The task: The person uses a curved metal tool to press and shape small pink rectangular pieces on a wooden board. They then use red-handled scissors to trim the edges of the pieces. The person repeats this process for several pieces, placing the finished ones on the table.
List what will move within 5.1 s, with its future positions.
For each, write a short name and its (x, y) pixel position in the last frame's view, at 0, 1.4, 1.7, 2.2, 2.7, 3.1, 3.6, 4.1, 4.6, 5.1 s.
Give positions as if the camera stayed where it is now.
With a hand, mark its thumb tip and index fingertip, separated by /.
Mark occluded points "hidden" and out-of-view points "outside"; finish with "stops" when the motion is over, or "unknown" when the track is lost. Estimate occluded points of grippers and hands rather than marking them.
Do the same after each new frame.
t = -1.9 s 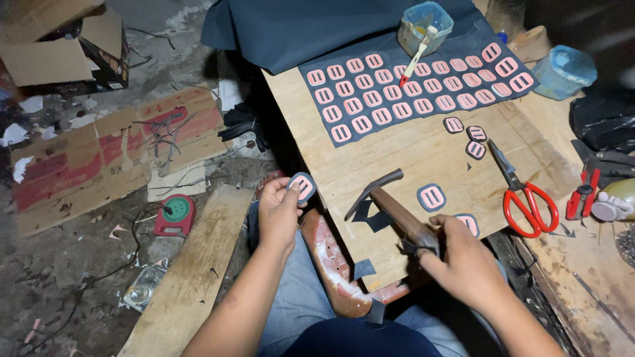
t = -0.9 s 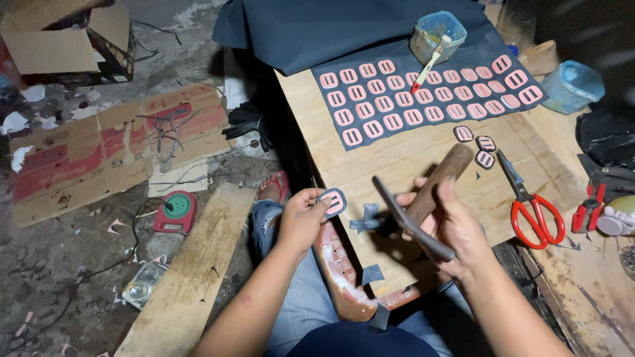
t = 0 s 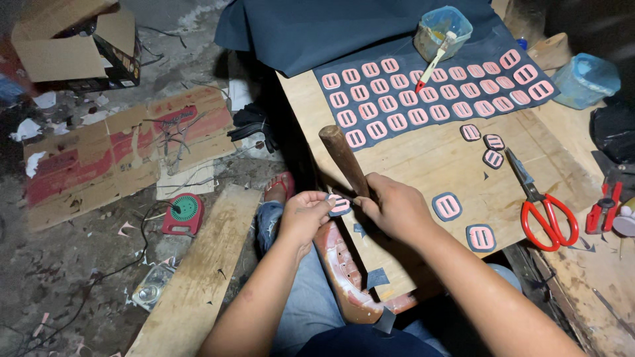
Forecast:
right hand: (358, 202)/(368, 192) (354, 196)/(360, 183) (355, 198)/(361, 185) (354, 195)/(360, 181) (357, 198)/(363, 187) (356, 198)/(358, 184) (358, 198)/(360, 184) (358, 198)/(360, 183) (359, 199)/(362, 183) (356, 200)/(358, 186)

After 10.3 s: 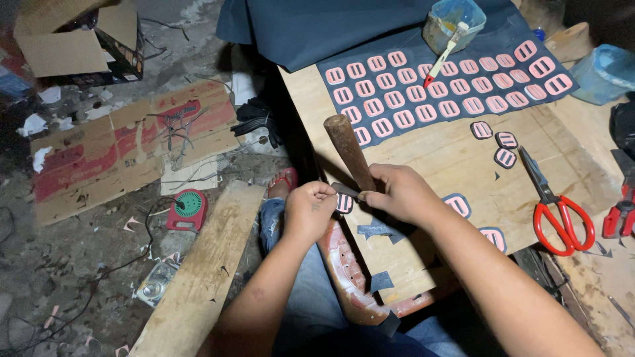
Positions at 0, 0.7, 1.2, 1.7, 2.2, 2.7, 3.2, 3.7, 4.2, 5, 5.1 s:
wooden-handled hammer with curved metal head: (356, 164) (352, 164) (366, 169) (358, 170) (354, 173) (353, 175) (358, 173) (414, 198) (397, 218) (363, 204) (370, 200)
right hand: (363, 198)/(364, 185) (362, 197)/(362, 181) (368, 204)/(369, 187) (368, 202)/(372, 186) (364, 204)/(370, 188) (368, 204)/(375, 187) (376, 202)/(380, 186) (427, 207)/(411, 179) (386, 229)/(390, 198) (365, 219)/(365, 187) (369, 214)/(373, 185)

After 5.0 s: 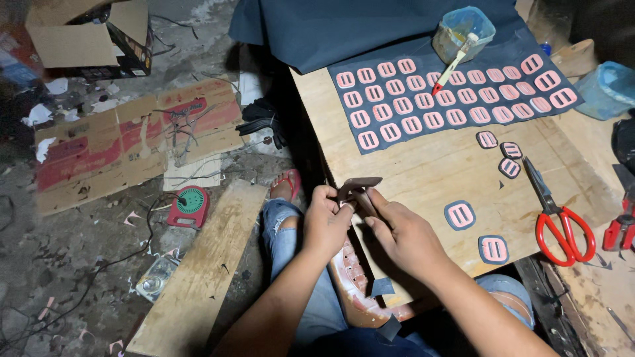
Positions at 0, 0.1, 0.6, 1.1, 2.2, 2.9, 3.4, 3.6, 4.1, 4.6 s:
wooden-handled hammer with curved metal head: (369, 207) (376, 203) (380, 203) (367, 208) (373, 209) (378, 206) (371, 214) (371, 217) (410, 216) (414, 228)
pink buckle with dark fabric backing: (346, 203) (344, 203) (343, 205) (340, 207) (337, 204) (340, 204) (339, 208) (342, 210) (349, 210) (395, 240)
left hand: (351, 205)/(338, 197) (350, 205)/(337, 199) (346, 200)/(332, 203) (345, 203)/(335, 201) (338, 200)/(332, 194) (339, 200)/(332, 196) (339, 204)/(334, 200) (339, 204)/(333, 204) (348, 211)/(341, 206) (392, 254)/(387, 240)
right hand: (371, 222)/(372, 191) (375, 218)/(380, 189) (378, 217)/(384, 187) (367, 222)/(370, 189) (368, 220)/(374, 191) (374, 220)/(382, 190) (371, 229)/(378, 200) (376, 226)/(382, 199) (402, 230)/(409, 195) (408, 238)/(416, 215)

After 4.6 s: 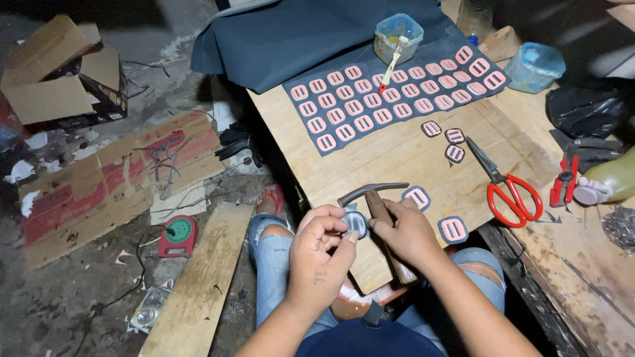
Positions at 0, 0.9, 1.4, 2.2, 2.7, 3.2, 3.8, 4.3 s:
wooden-handled hammer with curved metal head: (381, 215) (378, 220) (431, 226) (421, 261) (414, 256) (415, 255) (417, 257) (413, 265)
pink buckle with dark fabric backing: (353, 225) (346, 231) (338, 233) (348, 224) (348, 230) (347, 231) (345, 232) (343, 236)
left hand: (353, 238)/(346, 226) (349, 233)/(352, 225) (341, 229)/(344, 234) (354, 239)/(342, 200) (353, 232)/(343, 215) (352, 232)/(341, 217) (352, 232)/(341, 220) (349, 238)/(344, 226)
right hand: (375, 225)/(381, 204) (373, 245)/(393, 226) (415, 253)/(424, 219) (420, 245)/(409, 240) (411, 233)/(401, 243) (405, 234)/(400, 236) (401, 241)/(399, 234) (389, 254)/(395, 245)

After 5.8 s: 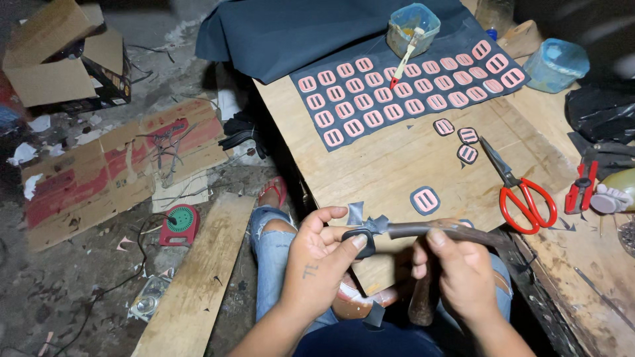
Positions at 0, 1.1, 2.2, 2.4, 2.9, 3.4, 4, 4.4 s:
wooden-handled hammer with curved metal head: (431, 260) (410, 252) (441, 251) (416, 258) (432, 258) (444, 256) (438, 257) (438, 258)
pink buckle with dark fabric backing: (358, 243) (373, 250) (374, 259) (378, 252) (361, 241) (361, 245) (360, 248) (365, 259)
left hand: (361, 241)/(348, 214) (376, 256)/(359, 222) (381, 263)/(377, 240) (379, 256)/(382, 241) (361, 240)/(367, 238) (371, 251)/(373, 247) (370, 256)/(370, 243) (372, 264)/(374, 261)
right hand: (433, 233)/(418, 249) (388, 253)/(392, 236) (419, 236)/(421, 239) (398, 257)/(406, 239) (439, 239)/(424, 240) (442, 229)/(431, 239) (434, 227)/(425, 237) (427, 236)/(420, 247)

